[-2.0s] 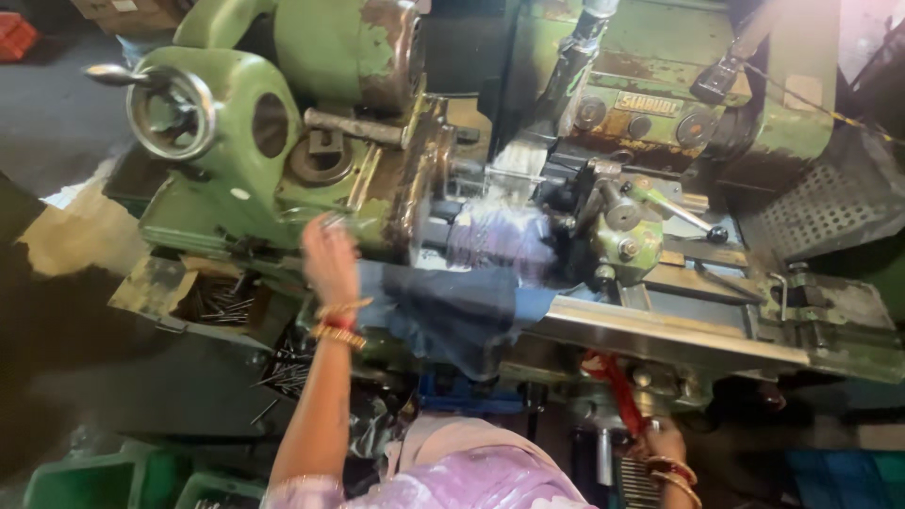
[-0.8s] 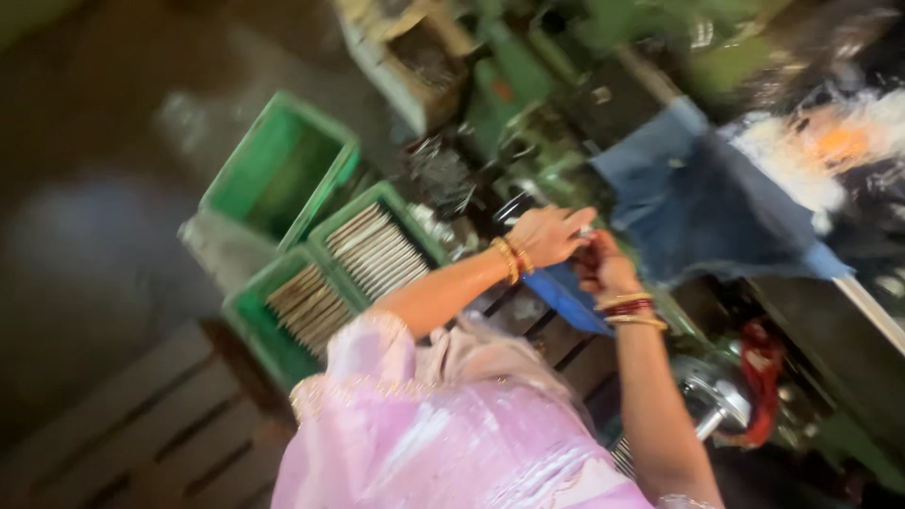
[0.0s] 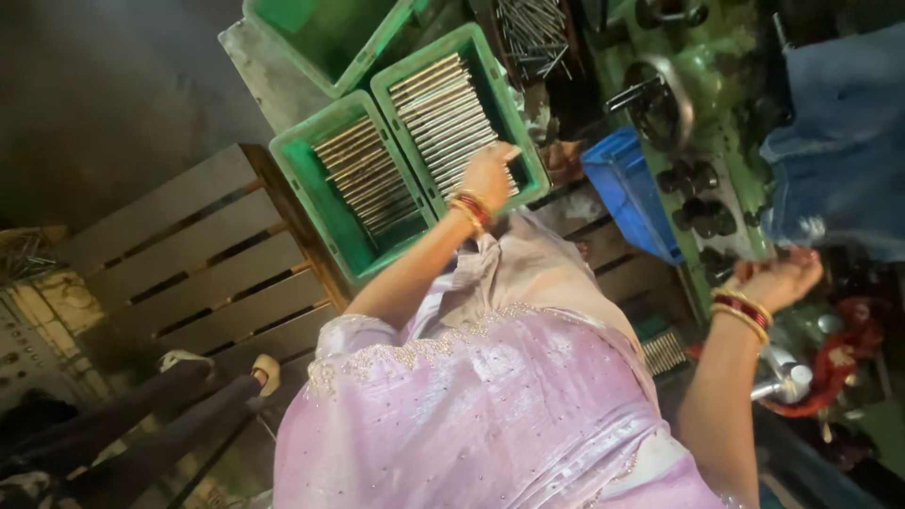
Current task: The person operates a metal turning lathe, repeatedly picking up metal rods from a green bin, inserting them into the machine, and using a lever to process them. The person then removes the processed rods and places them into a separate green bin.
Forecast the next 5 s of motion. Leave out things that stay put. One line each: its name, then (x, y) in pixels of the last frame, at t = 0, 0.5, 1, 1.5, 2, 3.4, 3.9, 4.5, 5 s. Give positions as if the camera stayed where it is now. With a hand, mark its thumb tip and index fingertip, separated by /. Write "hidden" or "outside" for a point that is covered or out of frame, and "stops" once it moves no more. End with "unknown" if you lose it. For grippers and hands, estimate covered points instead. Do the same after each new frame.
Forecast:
steel rod: (495, 164) (484, 200) (483, 201) (483, 201) hidden hidden hidden hidden hidden
steel rod: hidden hidden hidden (364, 166) (639, 174) (608, 163) (516, 124) outside hidden
small metal driving clamp: (812, 228) (804, 290) (811, 281) (795, 269) (701, 166) (605, 202) (515, 121) outside outside
left hand: (499, 169)/(514, 152) (477, 198)/(482, 200) (373, 181)/(368, 166) (370, 157)/(367, 158) (661, 181)/(685, 140) (645, 221)/(621, 210) (550, 129)/(531, 113) outside outside
right hand: (809, 253)/(813, 247) (806, 310)/(789, 308) (817, 298)/(798, 293) (794, 292)/(781, 286) (712, 178)/(692, 185) (624, 209)/(626, 194) (727, 318)/(726, 314) outside outside

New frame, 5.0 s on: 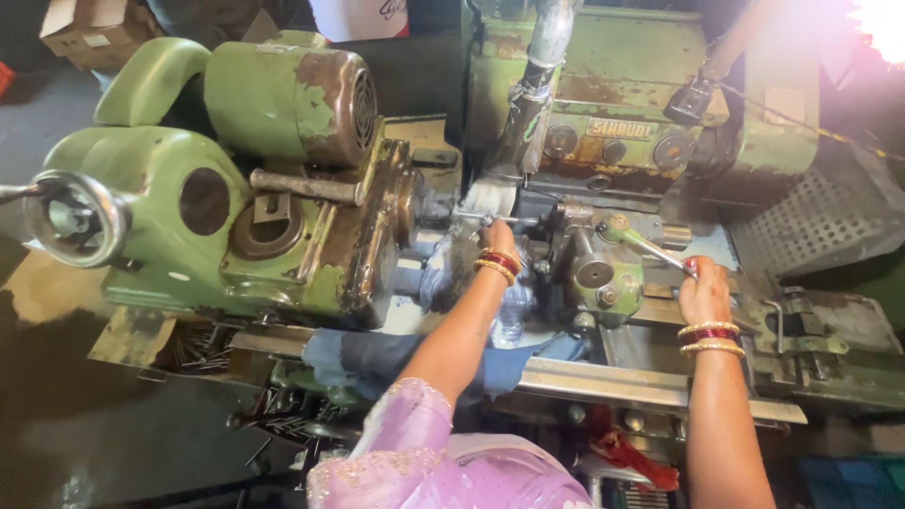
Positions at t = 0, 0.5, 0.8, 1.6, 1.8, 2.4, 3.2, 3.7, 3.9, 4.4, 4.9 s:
steel rod: (488, 216) (488, 216) (488, 216) (488, 216) (488, 216) (491, 224) (474, 229) (420, 257) (392, 271) (302, 316) (295, 480)
small metal driving clamp: (488, 222) (481, 212) (481, 210) (481, 211) (480, 210) (460, 209) (459, 215) (458, 215) (458, 215) (458, 215) hidden
small metal driving clamp: (455, 212) (455, 212) (455, 212) (455, 212) (455, 212) hidden hidden hidden hidden (299, 297) (332, 449)
thin metal tightening key: hidden hidden hidden hidden hidden hidden hidden (868, 370) (779, 384) (570, 416) (379, 445)
left hand: (496, 211)/(496, 218) (489, 201)/(495, 210) (489, 198)/(487, 207) (489, 201)/(490, 207) (489, 199)/(487, 206) (467, 186)/(473, 188) (461, 189)/(472, 202) (516, 213)/(504, 222) (530, 259)/(513, 244) (314, 298)/(300, 284) (350, 439)/(333, 426)
right hand: (690, 264)/(687, 254) (694, 265)/(691, 262) (695, 265)/(691, 261) (696, 265)/(691, 260) (697, 263)/(692, 259) (681, 279)/(682, 273) (680, 289)/(687, 282) (869, 342)/(881, 325) (820, 436)/(844, 417) (644, 441)/(671, 436) (378, 433)/(371, 440)

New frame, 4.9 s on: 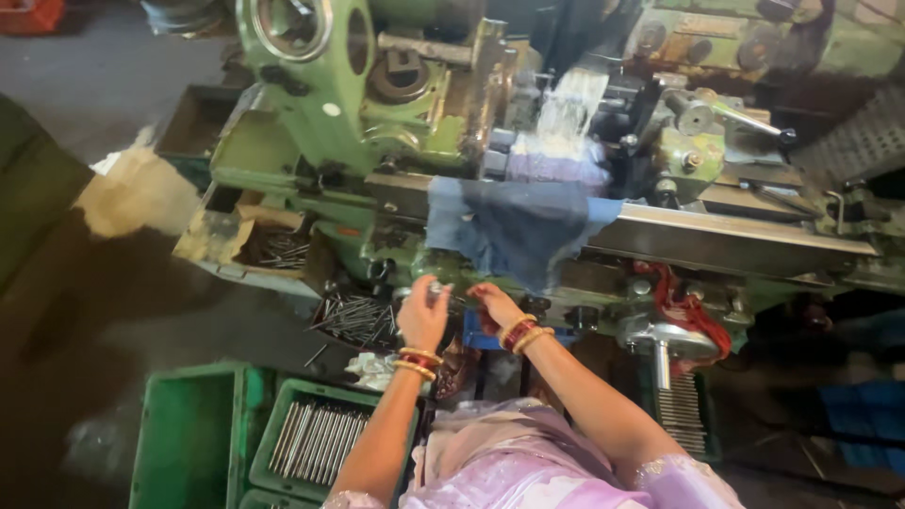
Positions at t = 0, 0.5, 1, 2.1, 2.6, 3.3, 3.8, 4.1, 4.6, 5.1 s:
steel rod: (421, 291) hidden hidden (399, 455) (405, 461) (405, 461) hidden hidden hidden hidden
steel rod: hidden hidden hidden hidden hidden outside (434, 343) (444, 340) (438, 359) (431, 383)
small metal driving clamp: (436, 288) (467, 333) (515, 278) (583, 280) (578, 278) (577, 291) (461, 295) (451, 297) (451, 326) (467, 425)
left hand: (449, 285)/(432, 275) (469, 342)/(461, 327) (454, 373)/(442, 361) (391, 464)/(392, 452) outside outside (446, 330)/(439, 302) (453, 306)/(451, 286) (456, 331)/(455, 319) (479, 409)/(462, 412)
right hand: (470, 284)/(464, 289) (470, 327)/(477, 345) (533, 276)/(530, 283) (595, 284)/(600, 291) (597, 280)/(591, 285) (583, 297)/(587, 305) (471, 292)/(467, 305) (465, 297)/(458, 305) (450, 318)/(456, 341) (463, 394)/(466, 410)

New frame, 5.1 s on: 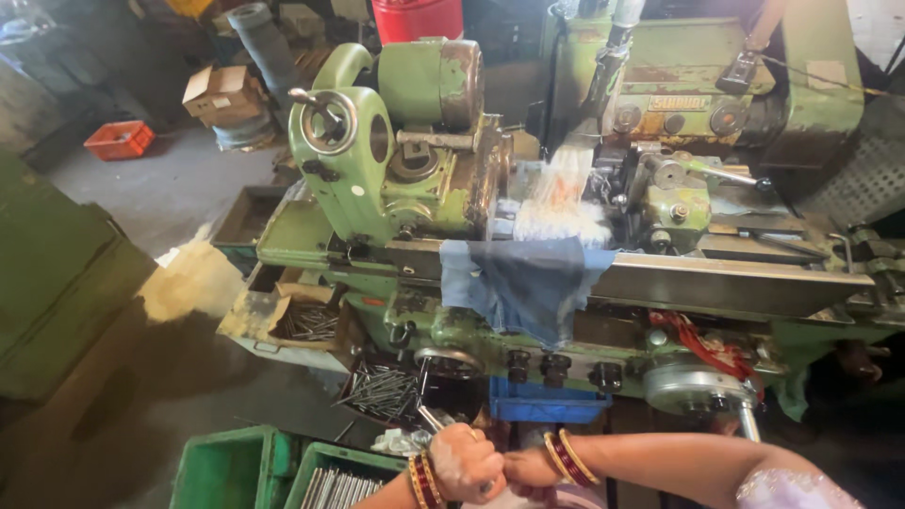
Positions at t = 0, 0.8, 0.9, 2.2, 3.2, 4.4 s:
steel rod: hidden hidden hidden (579, 180) (579, 180) (565, 194)
steel rod: (450, 438) (386, 443) (400, 424) hidden hidden (566, 202)
small metal driving clamp: (489, 486) (385, 446) (400, 426) (560, 177) (558, 173) (543, 187)
left hand: (499, 466)/(482, 468) (400, 426)/(391, 448) (416, 405)/(403, 430) (565, 159)/(557, 176) (566, 157)/(564, 169) (551, 165)/(558, 181)
right hand: (485, 455)/(490, 474) (669, 379)/(664, 374) (637, 369)/(633, 366) (754, 201)/(751, 191) (758, 201)/(750, 191) (760, 202)/(759, 195)

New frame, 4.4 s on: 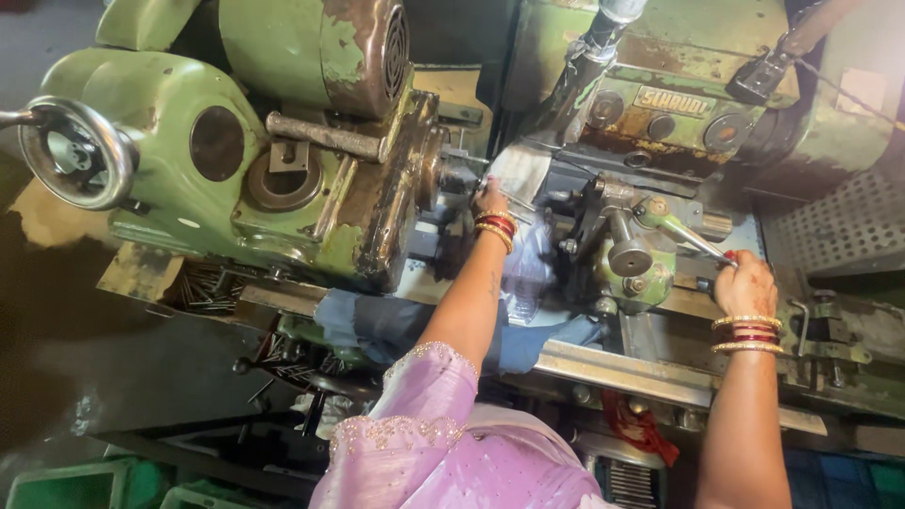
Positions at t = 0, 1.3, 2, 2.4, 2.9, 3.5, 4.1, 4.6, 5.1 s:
steel rod: (506, 199) (514, 203) (454, 217) (254, 393) (331, 456) (342, 456) (313, 495) outside outside
steel rod: (506, 212) (521, 187) (519, 200) hidden hidden hidden hidden hidden hidden
small metal driving clamp: hidden hidden (455, 215) (255, 390) (354, 431) (363, 435) (399, 402) (426, 378) (501, 385)
left hand: (493, 163)/(501, 182) (487, 147)/(499, 153) (473, 227)/(453, 198) (272, 370)/(265, 380) (365, 431)/(354, 421) (367, 436)/(354, 425) (359, 470)/(350, 464) outside/(309, 494) outside
right hand: (727, 260)/(729, 249) (788, 302)/(796, 269) (704, 426)/(716, 417) (481, 439)/(476, 441) (369, 410)/(365, 425) (380, 410)/(378, 424) (382, 457)/(375, 469) (448, 384)/(445, 379) (519, 397)/(516, 394)

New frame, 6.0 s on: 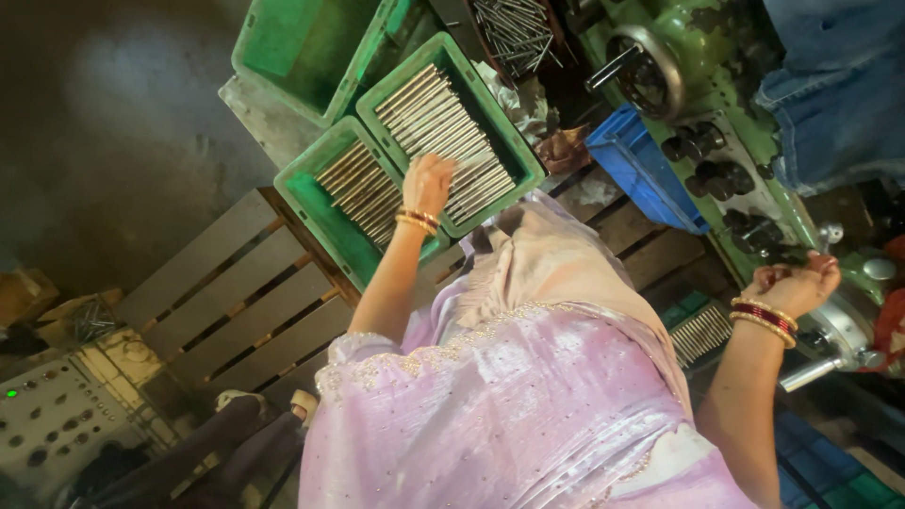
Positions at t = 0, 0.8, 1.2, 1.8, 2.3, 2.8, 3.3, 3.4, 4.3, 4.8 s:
steel rod: hidden hidden hidden hidden hidden hidden hidden hidden (385, 202) (620, 145)
small metal driving clamp: (830, 235) (810, 220) (814, 223) (808, 233) (817, 234) (823, 243) (830, 212) (831, 202) (776, 193) (644, 127)
left hand: (447, 165)/(455, 161) (462, 184)/(466, 173) (462, 143)/(431, 108) (472, 143)/(428, 112) (460, 125)/(413, 99) (393, 131)/(390, 115) (409, 220)/(412, 221) (427, 230)/(427, 233) (407, 194)/(406, 192) (628, 155)/(643, 104)
right hand: (842, 256)/(822, 251) (819, 243)/(807, 240) (817, 245)/(812, 242) (812, 254)/(806, 248) (824, 256)/(816, 251) (821, 266)/(823, 261) (844, 237)/(835, 227) (845, 231)/(838, 220) (774, 212)/(776, 221) (654, 138)/(634, 152)

